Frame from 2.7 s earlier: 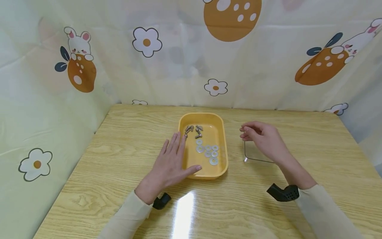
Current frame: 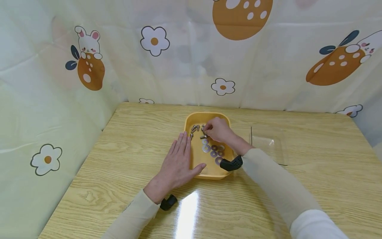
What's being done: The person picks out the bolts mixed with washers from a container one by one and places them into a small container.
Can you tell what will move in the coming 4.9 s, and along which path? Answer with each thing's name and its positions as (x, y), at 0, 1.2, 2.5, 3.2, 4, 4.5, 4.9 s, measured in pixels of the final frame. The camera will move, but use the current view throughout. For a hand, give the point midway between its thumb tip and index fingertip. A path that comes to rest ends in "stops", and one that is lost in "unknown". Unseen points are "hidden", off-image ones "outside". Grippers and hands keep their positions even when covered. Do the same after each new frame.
dark metal bolt: (204, 137) (203, 137) (204, 135) (206, 131) (216, 128) (232, 129) (248, 131)
right hand: (210, 132) (208, 136) (208, 133) (210, 127) (221, 126) (236, 126) (251, 128)

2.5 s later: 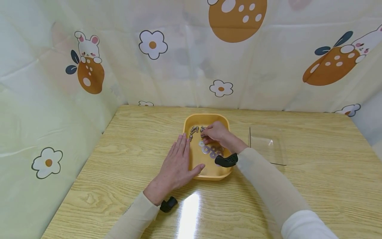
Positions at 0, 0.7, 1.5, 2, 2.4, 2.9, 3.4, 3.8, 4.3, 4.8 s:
dark metal bolt: (203, 137) (204, 132) (213, 129) (229, 129) (244, 131) (258, 133) (267, 135) (265, 135) (263, 136) (253, 142)
right hand: (207, 134) (208, 129) (219, 127) (235, 127) (249, 128) (264, 129) (273, 131) (272, 131) (269, 132) (267, 132)

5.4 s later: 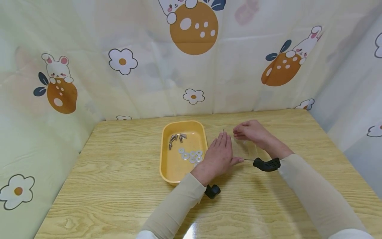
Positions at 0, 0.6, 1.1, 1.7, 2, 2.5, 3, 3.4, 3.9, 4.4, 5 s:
left hand: (240, 145) (233, 142) (221, 141) (201, 140) (192, 142) unknown
right hand: (239, 128) (233, 124) (226, 124) (215, 124) (210, 125) (205, 126) (198, 129) (193, 130) (188, 132) (187, 133) (185, 135)

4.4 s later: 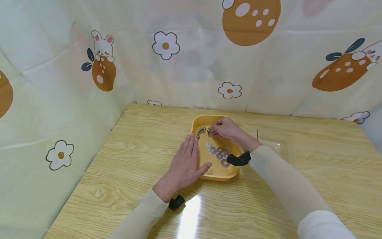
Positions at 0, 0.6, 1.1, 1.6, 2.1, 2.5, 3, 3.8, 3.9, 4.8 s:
dark metal bolt: (209, 133) (209, 133) hidden hidden hidden (208, 132) (209, 132) (216, 131) (218, 131) (239, 132)
right hand: (216, 128) (214, 130) (213, 132) (214, 133) (214, 131) (213, 131) (213, 130) (221, 128) (222, 128) (244, 129)

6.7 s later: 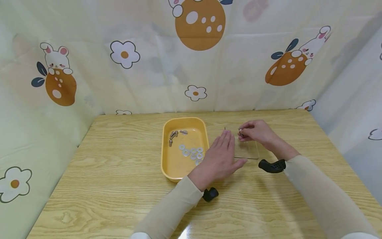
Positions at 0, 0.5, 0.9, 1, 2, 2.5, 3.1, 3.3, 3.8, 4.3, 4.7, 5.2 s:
dark metal bolt: (241, 133) (240, 134) (239, 138) (239, 139) (237, 141) (233, 153) stops
left hand: (244, 145) (243, 145) (240, 145) (240, 145) (240, 145) (233, 140) (220, 138) (213, 138) (197, 140) (182, 144) (174, 147) (171, 148)
right hand: (244, 129) (243, 131) (240, 133) (240, 134) (240, 131) (238, 127) (231, 126) (228, 125) (219, 125) (208, 126) (202, 128) (197, 130)

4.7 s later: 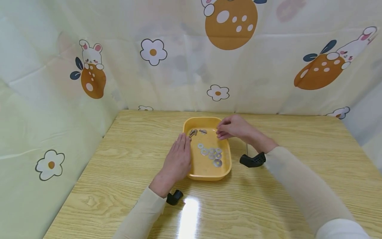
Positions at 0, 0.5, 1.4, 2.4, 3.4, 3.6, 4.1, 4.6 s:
dark metal bolt: (188, 140) (188, 140) (188, 140) (185, 140) (185, 140) (188, 139) (193, 136) (201, 135)
right hand: (223, 128) (217, 130) (200, 134) (191, 136) (191, 135) (193, 134) (199, 132) (206, 131)

